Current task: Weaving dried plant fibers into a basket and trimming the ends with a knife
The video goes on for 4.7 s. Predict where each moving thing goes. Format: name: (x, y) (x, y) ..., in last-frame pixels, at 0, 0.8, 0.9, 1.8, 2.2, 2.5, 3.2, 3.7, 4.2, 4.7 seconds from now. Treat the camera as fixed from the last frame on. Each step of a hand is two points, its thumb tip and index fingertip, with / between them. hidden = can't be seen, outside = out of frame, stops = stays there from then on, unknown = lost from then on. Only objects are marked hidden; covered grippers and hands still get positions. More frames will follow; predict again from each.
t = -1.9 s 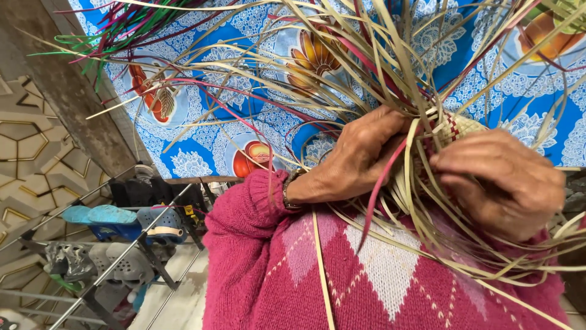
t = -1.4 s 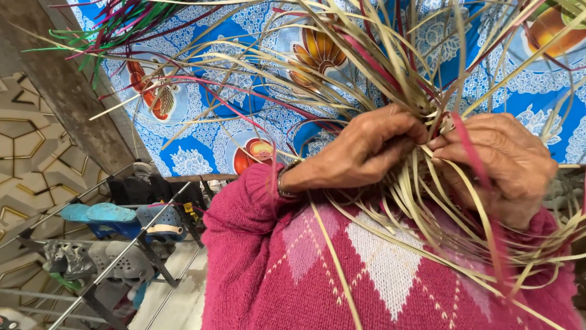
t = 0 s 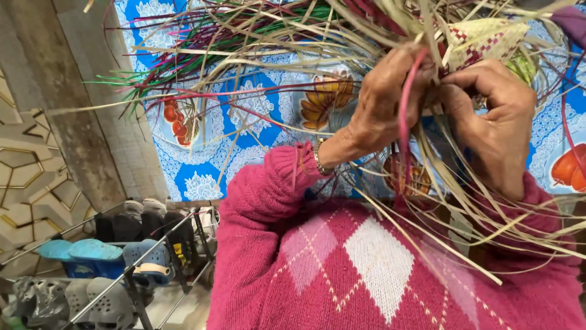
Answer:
partly woven cream and magenta basket with loose strands: (462, 50) (442, 81) (432, 82) (433, 130) (425, 137) (397, 143) (405, 133) (403, 157) (395, 151) (399, 152)
left hand: (426, 71)/(431, 61) (416, 110)/(421, 95) (415, 114)/(421, 95) (407, 142)/(409, 137) (411, 170)/(409, 153) (381, 158)/(381, 150) (381, 130)/(388, 131) (391, 142)/(392, 133) (376, 133)/(377, 142) (384, 131)/(387, 141)
right hand: (444, 83)/(440, 87) (429, 100)/(432, 86) (419, 111)/(418, 100) (415, 159)/(420, 152) (426, 170)/(429, 167) (398, 151)/(397, 139) (397, 167)/(411, 173) (409, 137)/(407, 136) (399, 130)/(401, 119) (411, 146)/(406, 145)

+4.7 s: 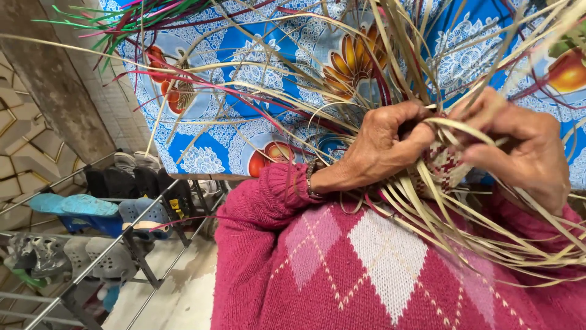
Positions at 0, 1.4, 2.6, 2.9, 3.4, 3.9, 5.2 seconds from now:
partly woven cream and magenta basket with loose strands: (444, 156) (452, 147) hidden hidden hidden (459, 45) (444, 25)
left hand: (429, 126)/(429, 138) (422, 129)/(406, 136) unknown
right hand: (464, 153)/(455, 147) outside/(563, 107) unknown

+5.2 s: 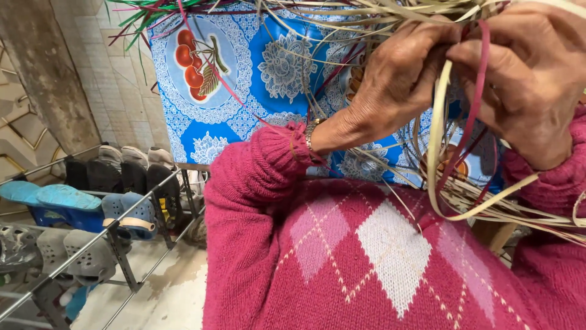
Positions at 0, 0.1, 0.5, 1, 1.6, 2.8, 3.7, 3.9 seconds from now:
partly woven cream and magenta basket with loose strands: (490, 11) (499, 11) (524, 21) (536, 20) (526, 18) (535, 34) (541, 37) (544, 37)
left hand: (449, 49)/(455, 39) (447, 47)/(455, 42) (455, 48)/(469, 25) (476, 72)/(493, 39) (465, 68)/(484, 39) (479, 65)/(494, 42) (481, 70)/(500, 46) (486, 81)/(505, 55)
right hand: (444, 61)/(453, 47) (455, 69)/(455, 56) (464, 68)/(477, 66) (494, 52)/(501, 58) (483, 70)/(493, 49) (515, 113)/(506, 95) (507, 77)/(505, 86) (504, 73)/(496, 109)

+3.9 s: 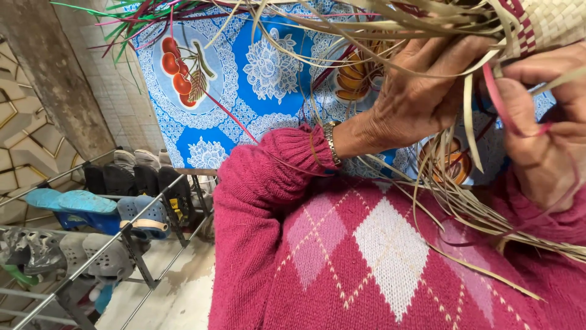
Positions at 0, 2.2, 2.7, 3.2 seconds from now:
partly woven cream and magenta basket with loose strands: (536, 23) (496, 52) (448, 23) (463, 16)
left hand: (476, 74)/(495, 45) (428, 47)/(431, 55) outside (406, 5)/(410, 14)

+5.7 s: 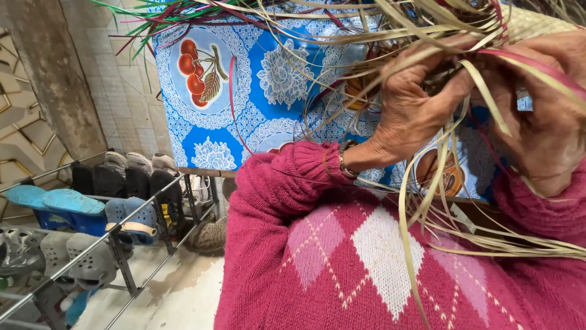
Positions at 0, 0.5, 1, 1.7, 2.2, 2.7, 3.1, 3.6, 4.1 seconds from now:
partly woven cream and magenta basket with loose strands: (522, 27) (517, 26) (510, 24) (555, 52) (557, 60) (542, 60) (535, 59) (531, 35) (553, 42)
left hand: (477, 70)/(475, 42) (484, 74)/(479, 61) (480, 70)/(474, 60) (491, 76)/(499, 50) (497, 58)/(499, 72) (461, 73)/(453, 86) (458, 84)/(464, 78) (462, 93)/(465, 81) (480, 74)/(489, 58)
right hand: (487, 60)/(493, 49) (476, 75)/(493, 52) (476, 71)/(487, 49) (460, 175)/(496, 150) (400, 180)/(408, 163) (454, 195)/(456, 181) (514, 180)/(507, 171) (462, 96)/(464, 76) (497, 123)/(501, 94)

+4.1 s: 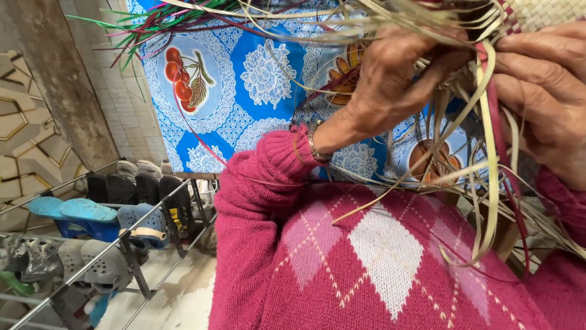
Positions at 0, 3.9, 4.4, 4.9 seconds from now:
partly woven cream and magenta basket with loose strands: (531, 16) (525, 35) (529, 38) (516, 27)
left hand: (461, 57)/(468, 40) (470, 71)/(473, 54) (478, 98)/(495, 75) (469, 79)/(481, 54)
right hand: (478, 108)/(481, 76) (497, 112)/(491, 118) (525, 101)/(521, 95) (493, 92)/(486, 64)

